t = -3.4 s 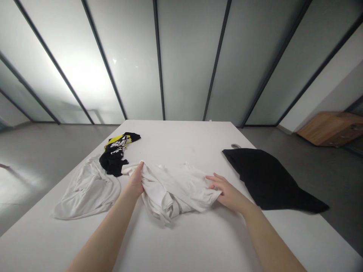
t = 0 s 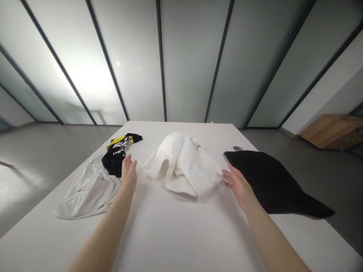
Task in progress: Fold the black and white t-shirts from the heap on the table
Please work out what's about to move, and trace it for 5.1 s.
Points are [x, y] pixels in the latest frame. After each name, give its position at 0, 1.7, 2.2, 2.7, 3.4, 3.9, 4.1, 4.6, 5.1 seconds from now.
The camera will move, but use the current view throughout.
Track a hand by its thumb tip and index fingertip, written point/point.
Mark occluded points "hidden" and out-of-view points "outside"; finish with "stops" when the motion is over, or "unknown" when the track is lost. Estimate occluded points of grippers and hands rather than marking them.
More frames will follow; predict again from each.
white t-shirt: [181, 165] [177, 159] [179, 161] [180, 161] [180, 160] [181, 158] [183, 162] [184, 176] [185, 191]
left hand: [135, 159]/[133, 155] [145, 165]/[139, 158] [162, 179]/[164, 172] [170, 187]/[174, 180] [172, 189]/[174, 179] [159, 175]/[158, 165] [151, 174]/[155, 165] [138, 179]/[139, 191] [162, 181]/[164, 172]
right hand: [229, 169]/[227, 164] [224, 171]/[228, 165] [210, 180]/[213, 175] [208, 180]/[206, 170] [212, 180]/[207, 168] [222, 171]/[225, 170] [231, 171]/[236, 169] [249, 181]/[245, 178] [209, 189]/[206, 180]

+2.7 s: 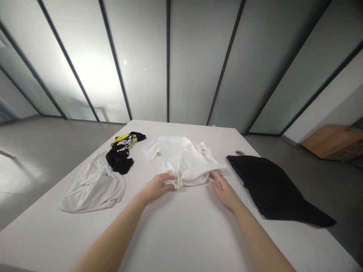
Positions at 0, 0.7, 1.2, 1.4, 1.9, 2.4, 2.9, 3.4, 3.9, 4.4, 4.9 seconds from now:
white t-shirt: [184, 162] [184, 161] [184, 159] [187, 163] [189, 177] [187, 192] [188, 191] [189, 193] [184, 193] [183, 193] [183, 202]
left hand: [174, 187]/[178, 180] [174, 189]/[177, 179] [162, 175]/[161, 164] [155, 172]/[159, 164] [145, 176]/[145, 188] [165, 180]/[167, 172] [159, 171]/[155, 168] [169, 173]/[168, 167] [155, 185]/[155, 181] [165, 170]/[166, 167] [163, 190]/[161, 179]
right hand: [211, 182]/[209, 173] [214, 182]/[209, 170] [226, 174]/[228, 174] [235, 174]/[239, 174] [253, 185]/[249, 182] [212, 191]/[208, 182] [216, 188]/[219, 178] [213, 203]/[217, 181] [211, 183]/[217, 178] [199, 175]/[199, 170] [199, 192]/[202, 184]

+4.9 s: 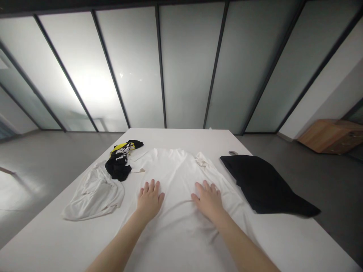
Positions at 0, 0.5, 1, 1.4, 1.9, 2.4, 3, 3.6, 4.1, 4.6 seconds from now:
white t-shirt: [179, 204] [184, 203] [188, 202] [177, 202] [176, 202] [176, 202] [181, 207] [179, 208] [182, 209] [180, 206]
left hand: [160, 193]/[158, 184] [166, 170]/[168, 167] [163, 173]/[163, 168] [146, 168]/[144, 166] [140, 168]/[136, 167] [140, 163]/[143, 158] [166, 174]/[169, 172] [167, 179]/[173, 167] [166, 180]/[166, 177] [163, 161]/[164, 161]

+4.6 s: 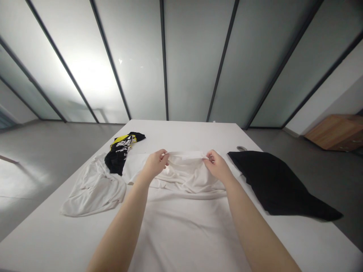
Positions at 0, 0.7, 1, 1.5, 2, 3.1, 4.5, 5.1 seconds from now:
white t-shirt: [187, 206] [186, 202] [187, 201] [187, 195] [186, 197] [185, 195] stops
left hand: [168, 156]/[169, 156] [155, 162]/[155, 158] [158, 160]/[154, 156] [156, 151]/[157, 150] [168, 173]/[166, 165] [153, 157]/[154, 155] [171, 178]/[168, 168] [175, 158]/[173, 152]
right hand: [203, 160]/[205, 158] [217, 161]/[216, 158] [211, 163]/[216, 159] [216, 153]/[217, 151] [202, 176]/[204, 167] [215, 158]/[211, 156] [199, 181]/[201, 169] [187, 160]/[189, 154]

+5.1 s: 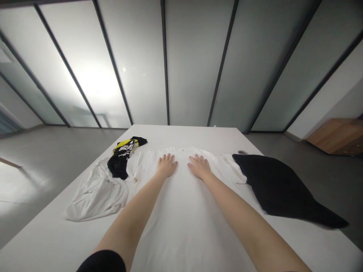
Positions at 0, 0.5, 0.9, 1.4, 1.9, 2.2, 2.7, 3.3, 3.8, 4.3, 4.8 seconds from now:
white t-shirt: [185, 201] [185, 199] [186, 199] [187, 199] [185, 198] [186, 198] [186, 196] stops
left hand: [176, 162]/[174, 157] [159, 156]/[157, 152] [158, 157]/[157, 153] [158, 157]/[157, 154] [158, 157]/[157, 153] [158, 157]/[158, 154] [158, 157]/[158, 154] [158, 157]/[158, 153] [166, 159]/[167, 152] [165, 153]/[162, 148] [172, 164]/[169, 158]
right hand: [189, 164]/[190, 158] [212, 154]/[212, 152] [216, 158]/[216, 158] [208, 152]/[206, 151] [205, 152]/[206, 152] [209, 156]/[207, 155] [205, 150]/[207, 153] [212, 149]/[210, 148] [196, 156]/[195, 152] [203, 155]/[205, 150] [197, 167]/[199, 161]

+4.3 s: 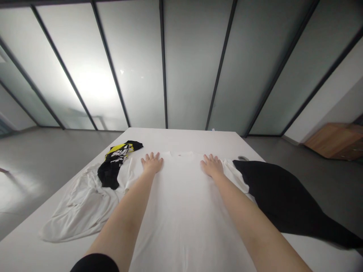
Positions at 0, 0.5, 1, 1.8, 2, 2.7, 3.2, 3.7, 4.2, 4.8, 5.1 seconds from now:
left hand: [162, 159]/[159, 154] [168, 171]/[165, 165] [169, 167]/[165, 159] [160, 164]/[161, 161] [157, 161]/[160, 160] [168, 178]/[166, 170] stops
right hand: [202, 161]/[204, 156] [195, 176]/[198, 168] [189, 171]/[194, 163] [210, 169]/[211, 164] [220, 164]/[223, 158] [225, 166]/[229, 164] [216, 163]/[218, 160] [213, 177]/[214, 173] [211, 168]/[210, 168] [207, 174]/[205, 169] [208, 165]/[207, 165]

